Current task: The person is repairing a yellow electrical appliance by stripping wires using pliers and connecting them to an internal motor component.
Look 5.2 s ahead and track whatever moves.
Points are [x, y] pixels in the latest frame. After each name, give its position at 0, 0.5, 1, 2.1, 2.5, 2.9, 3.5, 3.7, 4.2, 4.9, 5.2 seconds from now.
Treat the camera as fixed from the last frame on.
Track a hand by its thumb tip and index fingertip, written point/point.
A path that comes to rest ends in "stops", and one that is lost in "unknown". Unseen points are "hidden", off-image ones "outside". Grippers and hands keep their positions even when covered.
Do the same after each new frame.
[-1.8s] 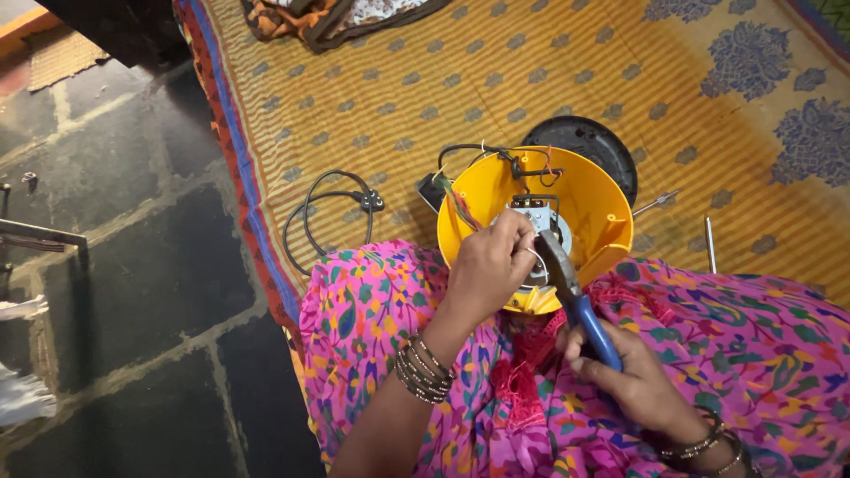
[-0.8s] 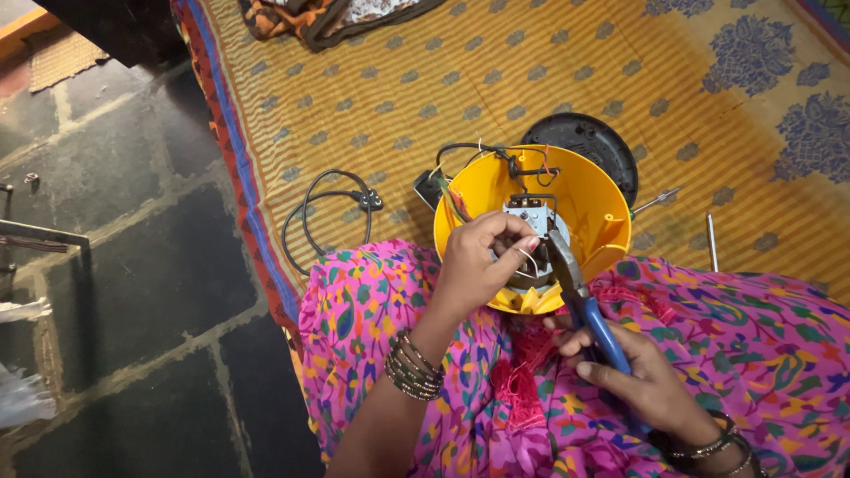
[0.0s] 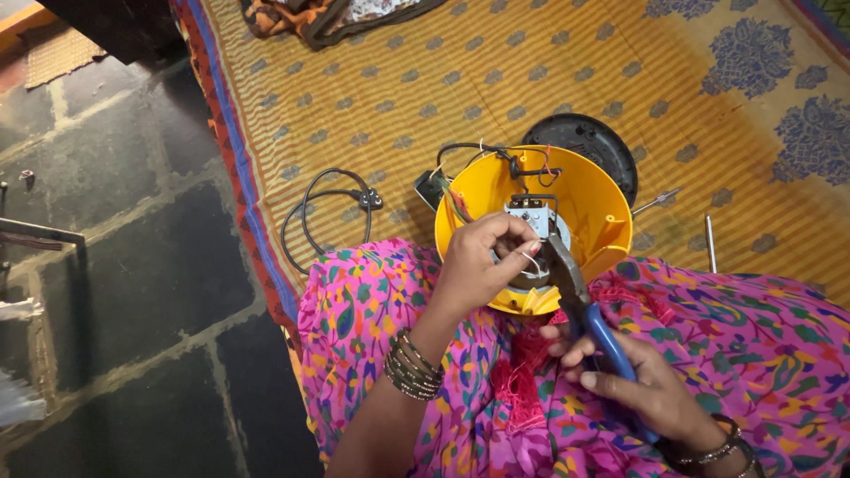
right hand: [588, 380]/[569, 363] [587, 380]/[577, 366] [578, 379]/[574, 363] [592, 385]/[565, 361] [587, 380]/[559, 356] [579, 382]/[560, 357] [575, 366]/[566, 355] [577, 370]/[570, 359] [571, 375]/[564, 364] [586, 371]/[574, 357] [586, 372]/[573, 345]

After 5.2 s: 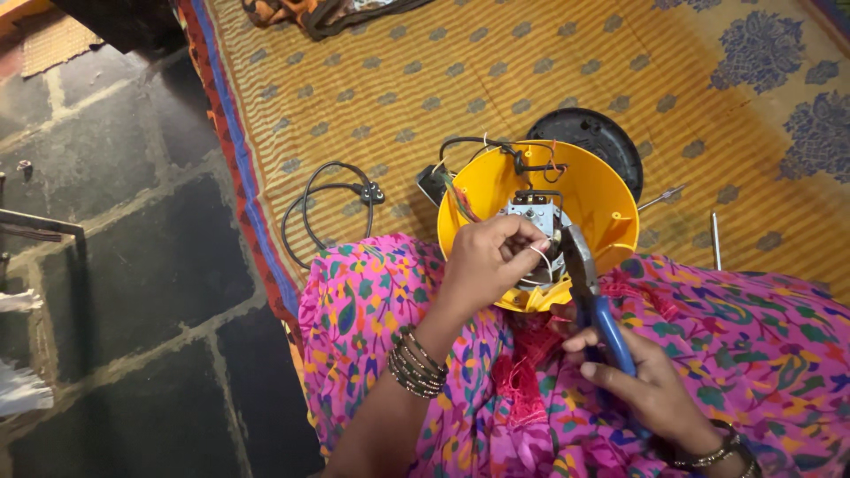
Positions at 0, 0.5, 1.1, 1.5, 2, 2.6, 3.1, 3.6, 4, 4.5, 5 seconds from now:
left hand: [543, 246]/[537, 242] [543, 248]/[535, 241] [537, 239]/[538, 224] [541, 250]/[543, 250] [537, 251]/[536, 247] stops
right hand: [589, 368]/[575, 342] [585, 379]/[571, 352] [586, 367]/[581, 359] [603, 370]/[585, 343] [597, 377]/[582, 346] [590, 369]/[577, 346] [619, 382]/[597, 366] [610, 383]/[583, 345] [605, 383]/[580, 351] [611, 379]/[587, 357] [608, 372]/[588, 339]

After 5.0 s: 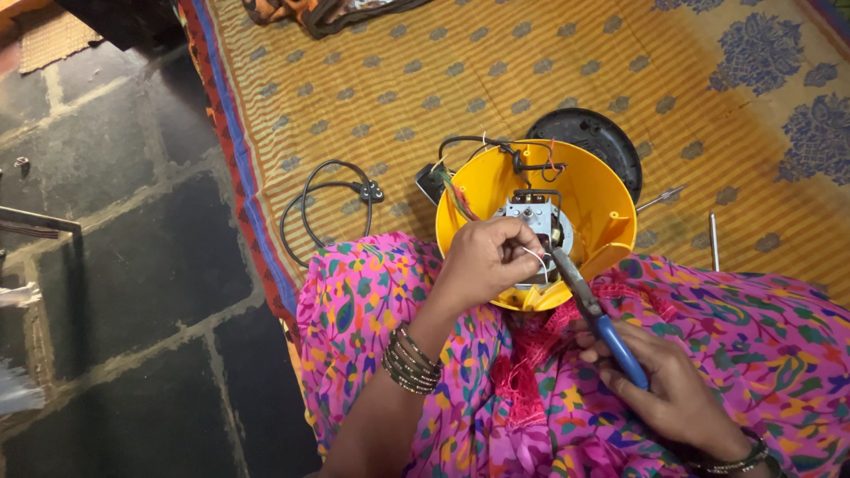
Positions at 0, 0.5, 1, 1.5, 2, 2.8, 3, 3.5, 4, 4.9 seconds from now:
right hand: [606, 375]/[586, 341] [603, 371]/[589, 342] [603, 381]/[585, 351] [603, 377]/[584, 347] [596, 373]/[586, 355] [594, 398]/[588, 386] [605, 395]/[593, 364] [610, 405]/[580, 364] [604, 395]/[590, 375] [622, 400]/[611, 369]

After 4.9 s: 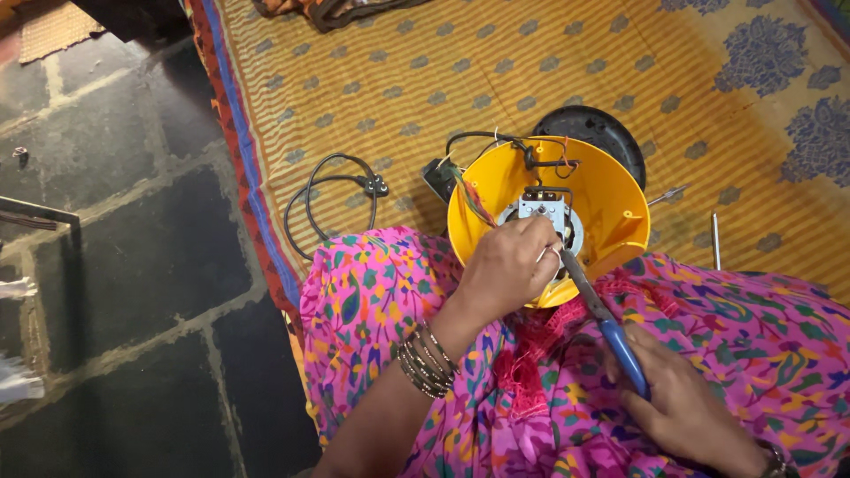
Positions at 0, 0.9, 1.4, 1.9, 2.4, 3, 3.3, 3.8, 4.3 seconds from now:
blue-handled pliers: [607, 321] [613, 324] [656, 382] [658, 349] [671, 330] [720, 228] [706, 236] [702, 229] [697, 224]
thin white wire: [551, 250] [558, 245] [537, 233] [536, 232] [533, 238] [537, 239] [546, 244] stops
left hand: [555, 249]/[545, 243] [557, 248]/[551, 243] [533, 220]/[526, 214] [539, 222]/[534, 217] [536, 228]/[539, 219] [540, 229]/[540, 223] [549, 232]/[548, 225] stops
right hand: [626, 397]/[616, 365] [628, 408]/[619, 367] [661, 464]/[655, 429] [663, 429]/[660, 392] [677, 403]/[673, 371] [713, 273]/[709, 248] [700, 268]/[691, 254] [706, 265]/[684, 239] [723, 247]/[675, 229]

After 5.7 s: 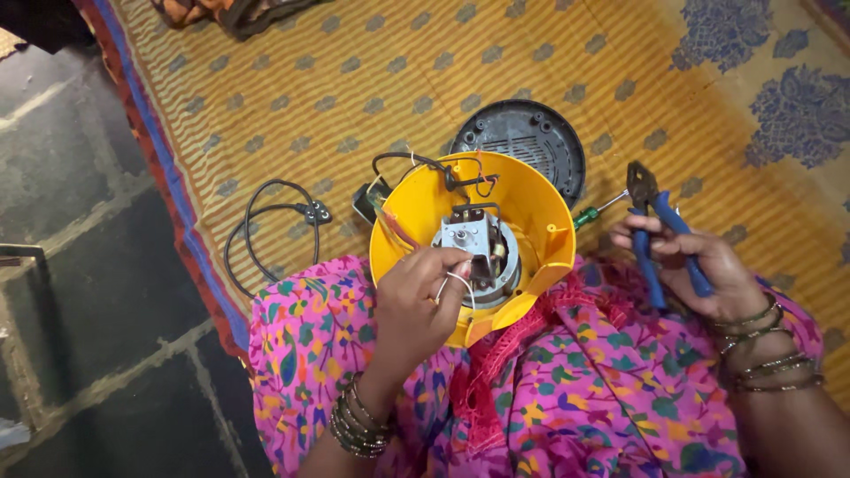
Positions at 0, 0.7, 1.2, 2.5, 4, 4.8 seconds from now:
blue-handled pliers: [652, 219] [658, 203] [575, 324] [560, 346] [576, 344] [562, 341]
thin white wire: [465, 281] [458, 280] [458, 293] [474, 290] stops
left hand: [465, 267]/[463, 261] [468, 274]/[473, 262] [471, 289]/[475, 273] [485, 291]/[485, 281] [478, 291]/[490, 282] [478, 294]/[488, 283]
right hand: [666, 248]/[633, 227] [646, 275]/[629, 223] [586, 404]/[562, 328] [562, 415]/[546, 387] [575, 419]/[562, 376] [570, 415]/[551, 369]

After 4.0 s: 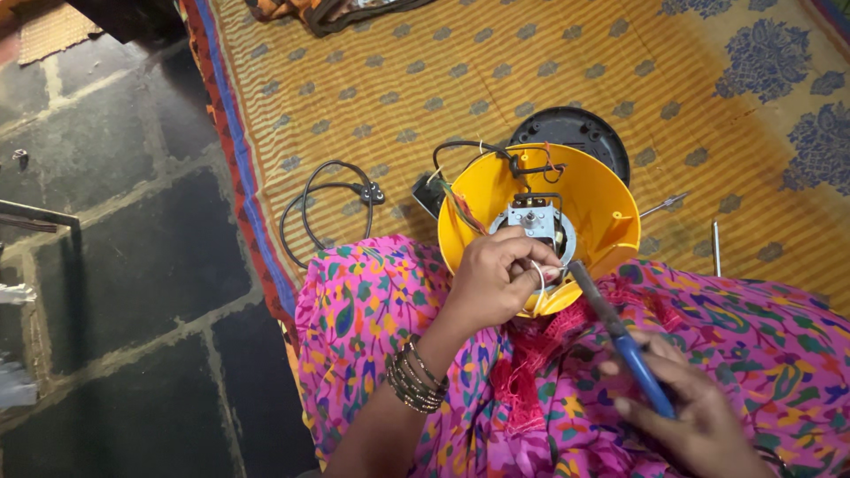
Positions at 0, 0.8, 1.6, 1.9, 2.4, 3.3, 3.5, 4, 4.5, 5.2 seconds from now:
blue-handled pliers: [622, 339] [609, 334] [792, 317] [650, 330] [601, 327] [618, 336] [612, 334] [602, 329] [622, 324] [607, 328]
thin white wire: [539, 274] [537, 274] [520, 258] [535, 267] [535, 269] [530, 269] [531, 271] stops
left hand: [540, 272]/[552, 264] [541, 273]/[551, 263] [525, 251]/[526, 246] [544, 265]/[544, 255] [545, 268]/[542, 261] [539, 267]/[550, 254] [540, 268]/[555, 251] [545, 271]/[540, 255] [537, 268]/[549, 254] [538, 267]/[548, 256]
right hand: [618, 411]/[607, 369] [615, 405]/[596, 361] [714, 366]/[752, 324] [647, 397]/[643, 368] [604, 398]/[593, 363] [628, 409]/[616, 383] [616, 405]/[602, 375] [602, 395]/[587, 361] [615, 388]/[607, 367] [608, 397]/[595, 362]

